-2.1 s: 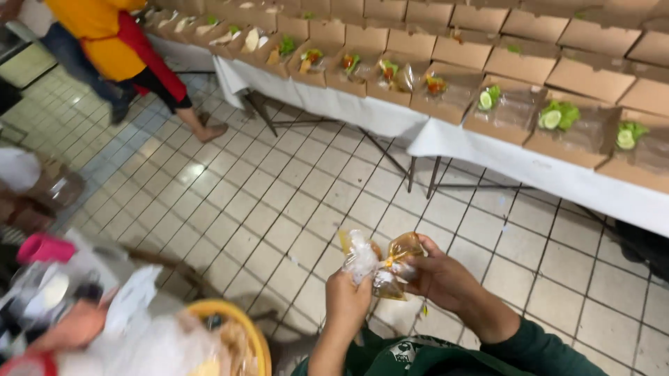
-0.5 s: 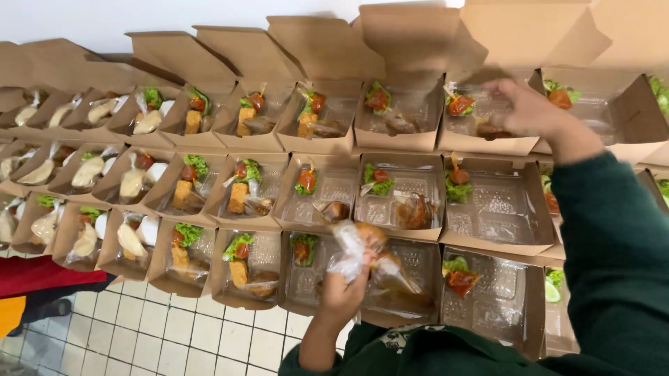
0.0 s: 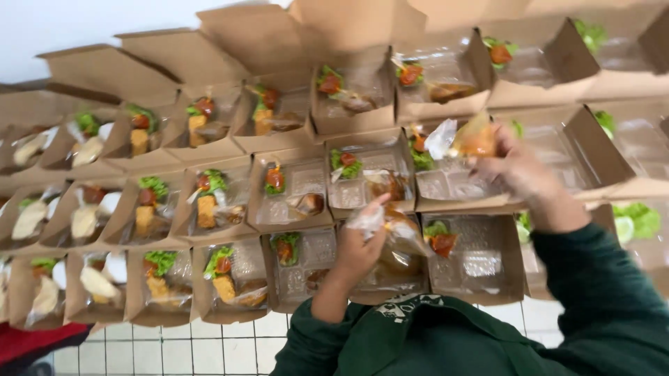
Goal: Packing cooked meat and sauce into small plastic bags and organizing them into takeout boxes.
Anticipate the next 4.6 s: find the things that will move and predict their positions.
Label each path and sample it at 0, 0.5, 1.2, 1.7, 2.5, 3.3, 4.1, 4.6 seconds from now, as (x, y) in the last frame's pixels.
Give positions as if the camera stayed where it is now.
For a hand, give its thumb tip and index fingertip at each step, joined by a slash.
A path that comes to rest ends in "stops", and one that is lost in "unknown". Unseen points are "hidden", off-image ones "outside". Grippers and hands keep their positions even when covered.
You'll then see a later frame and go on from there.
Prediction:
small bag of chicken in sauce: (470, 140) (473, 189) (485, 187) (485, 187) (485, 187) (485, 187) (485, 187) hidden
small bag of chicken in sauce: hidden hidden hidden (446, 317) (536, 78) (598, 75) (598, 75) hidden
small bag of chicken in sauce: (391, 230) (379, 250) (380, 277) (421, 322) (499, 253) (608, 165) (580, 172) hidden
left hand: (391, 229)/(391, 196) (362, 239)/(366, 221) (388, 264)/(386, 256) (435, 289)/(443, 285) (496, 234)/(492, 218) (573, 180)/(565, 150) (522, 226)/(516, 208) outside
right hand: (476, 164)/(475, 138) (470, 187)/(466, 173) (497, 299)/(485, 278) (457, 302)/(441, 271) (537, 86)/(516, 71) (608, 179)/(581, 161) (588, 179)/(572, 145) outside

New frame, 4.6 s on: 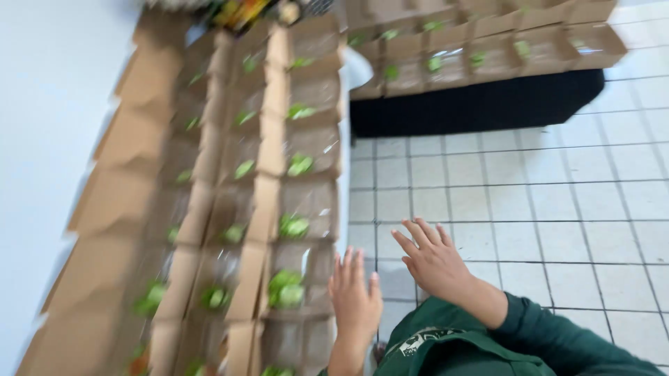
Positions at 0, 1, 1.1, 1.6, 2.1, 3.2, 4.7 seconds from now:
left hand: (369, 273)/(353, 250) outside outside outside outside outside outside
right hand: (407, 260)/(394, 228) outside outside outside outside outside outside

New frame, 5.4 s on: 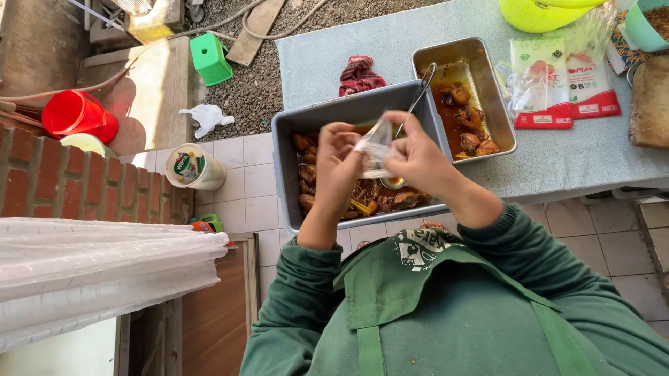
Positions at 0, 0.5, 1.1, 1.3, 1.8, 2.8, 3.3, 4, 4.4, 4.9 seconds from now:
small clear plastic bag: (375, 149) (367, 168) (306, 170) (305, 169) (306, 169) (305, 151) (319, 140) (350, 160) (358, 154) (360, 151)
metal ladle with white handle: (394, 182) (405, 181) (418, 179) (405, 181) (375, 160) (399, 141) (419, 128) (413, 143) (376, 164) (387, 149)
left hand: (362, 147)/(346, 128) (355, 163)/(344, 143) (294, 167)/(293, 163) (295, 170)/(291, 162) (297, 170)/(294, 164) (297, 148)/(295, 146) (312, 138)/(310, 136) (371, 149)/(371, 151) (322, 147)/(349, 140) (322, 150)/(348, 141)
right hand: (388, 164)/(385, 123) (379, 166)/(377, 131) (437, 173)/(439, 169) (417, 178)/(413, 175) (390, 158)/(384, 155) (429, 114)/(419, 120) (458, 86)/(446, 95) (438, 107)/(430, 116) (372, 202)/(373, 192) (406, 183)/(403, 183)

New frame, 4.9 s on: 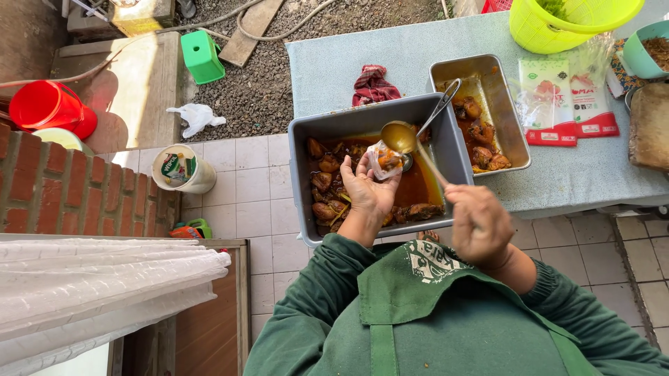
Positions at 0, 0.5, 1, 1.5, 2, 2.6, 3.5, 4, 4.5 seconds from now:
small clear plastic bag: (384, 161) (363, 176) (376, 184) (384, 178) (376, 184) (393, 184) (377, 165) (398, 165) (425, 152)
metal ladle with white handle: (425, 162) (435, 194) (469, 168) (441, 184) (444, 204) (447, 206) (452, 210) stops
left hand: (345, 158)/(370, 150) (347, 167)/(359, 166) (354, 168)/(372, 170) (357, 160)/(373, 162) (370, 162)/(374, 164) (383, 171)/(388, 170) (376, 139)/(378, 139) (367, 154)/(363, 149) (403, 113)/(395, 111)
right hand: (456, 199)/(451, 199) (456, 198)/(451, 198) (529, 161)/(507, 166) (471, 208)/(464, 205) (483, 198)/(480, 196) (415, 175)/(408, 176) (386, 154)/(382, 149) (407, 152)/(405, 150) (415, 132)/(407, 115)

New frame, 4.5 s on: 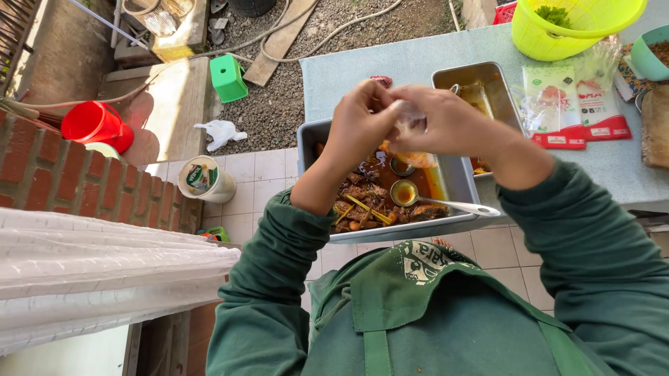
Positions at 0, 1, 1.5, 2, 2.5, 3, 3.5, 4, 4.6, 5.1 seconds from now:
small clear plastic bag: (411, 141) (414, 153) (404, 152) (393, 152) (434, 232) (405, 186) (432, 150) (538, 162) (583, 164) (588, 140)
left hand: (389, 107)/(382, 105) (423, 154)/(426, 158) (415, 150)/(411, 150) (397, 154)/(397, 149) (417, 162)/(419, 154) (407, 148)/(409, 147) (433, 133)/(432, 131) (557, 138)/(547, 142) (585, 158)/(576, 161) (569, 157)/(567, 152)
right hand: (399, 121)/(393, 107) (425, 124)/(403, 125) (418, 143)/(390, 116) (420, 153)/(414, 168) (434, 153)/(429, 143) (425, 152)/(419, 146) (434, 141)/(447, 135) (563, 137)/(578, 126) (586, 155)/(588, 147) (633, 125)/(629, 110)

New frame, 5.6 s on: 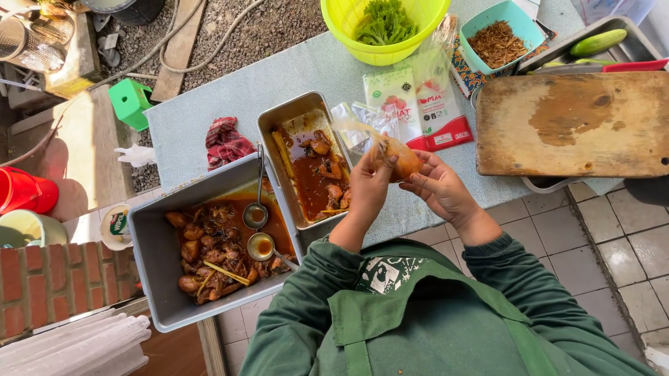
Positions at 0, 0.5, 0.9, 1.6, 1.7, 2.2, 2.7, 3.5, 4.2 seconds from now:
small clear plastic bag: (392, 154) (380, 158) (381, 155) (396, 177) (394, 173) (400, 183) (436, 162) (399, 200) (401, 198)
left hand: (397, 157)/(391, 140) (369, 158)/(378, 151) (377, 161)/(374, 156) (405, 187)/(394, 166) (405, 181)/(394, 160) (394, 191)/(397, 180) (413, 172)/(419, 167) (398, 174)/(403, 169) (399, 179)/(399, 177)
right hand: (414, 176)/(409, 150) (410, 169)/(402, 149) (398, 178)/(388, 163) (405, 172)/(402, 164) (400, 174)/(396, 166) (411, 183)/(412, 174) (415, 180)/(410, 187) (405, 175)/(407, 171) (402, 185)/(406, 180)

